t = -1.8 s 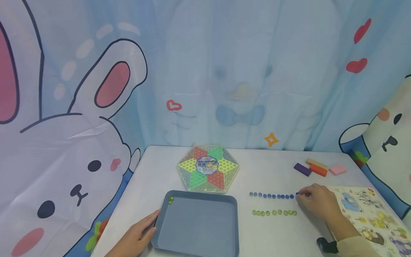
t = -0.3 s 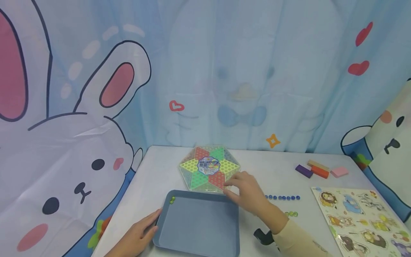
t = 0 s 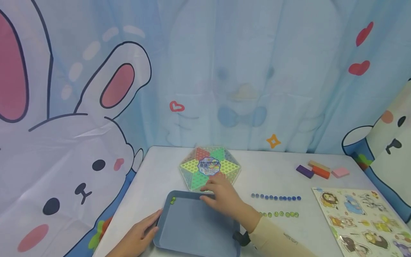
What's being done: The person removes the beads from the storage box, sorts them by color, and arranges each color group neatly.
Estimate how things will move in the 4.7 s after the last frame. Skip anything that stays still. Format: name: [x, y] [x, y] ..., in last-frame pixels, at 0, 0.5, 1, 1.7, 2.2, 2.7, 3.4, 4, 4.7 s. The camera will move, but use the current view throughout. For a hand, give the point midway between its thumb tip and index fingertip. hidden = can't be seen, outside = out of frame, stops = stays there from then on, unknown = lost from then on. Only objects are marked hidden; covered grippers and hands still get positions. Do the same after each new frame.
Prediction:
green glass bead: [172, 203] [172, 203] [172, 203] hidden hidden hidden [174, 213] [192, 207] [231, 190]
right hand: [206, 195] [182, 206] [178, 210] [176, 210] [175, 212] [175, 212] [179, 214] [197, 207] [237, 192]

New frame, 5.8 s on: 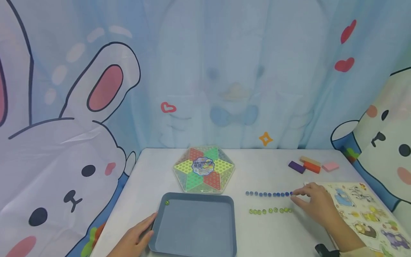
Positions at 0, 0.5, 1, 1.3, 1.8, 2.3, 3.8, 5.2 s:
green glass bead: [292, 196] [295, 207] stops
green glass bead: [168, 203] [168, 203] [168, 203] [168, 203] [168, 203] [168, 203] hidden [167, 217]
right hand: [297, 196] [300, 206] [298, 209] [298, 204] [269, 192] [218, 194] [172, 209] [173, 219]

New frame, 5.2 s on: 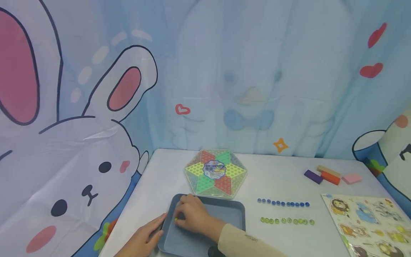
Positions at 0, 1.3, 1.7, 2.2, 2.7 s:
green glass bead: [176, 218] [234, 190] [263, 191] [301, 203] [318, 216]
right hand: [182, 221] [239, 193] [268, 192] [306, 204] [323, 217]

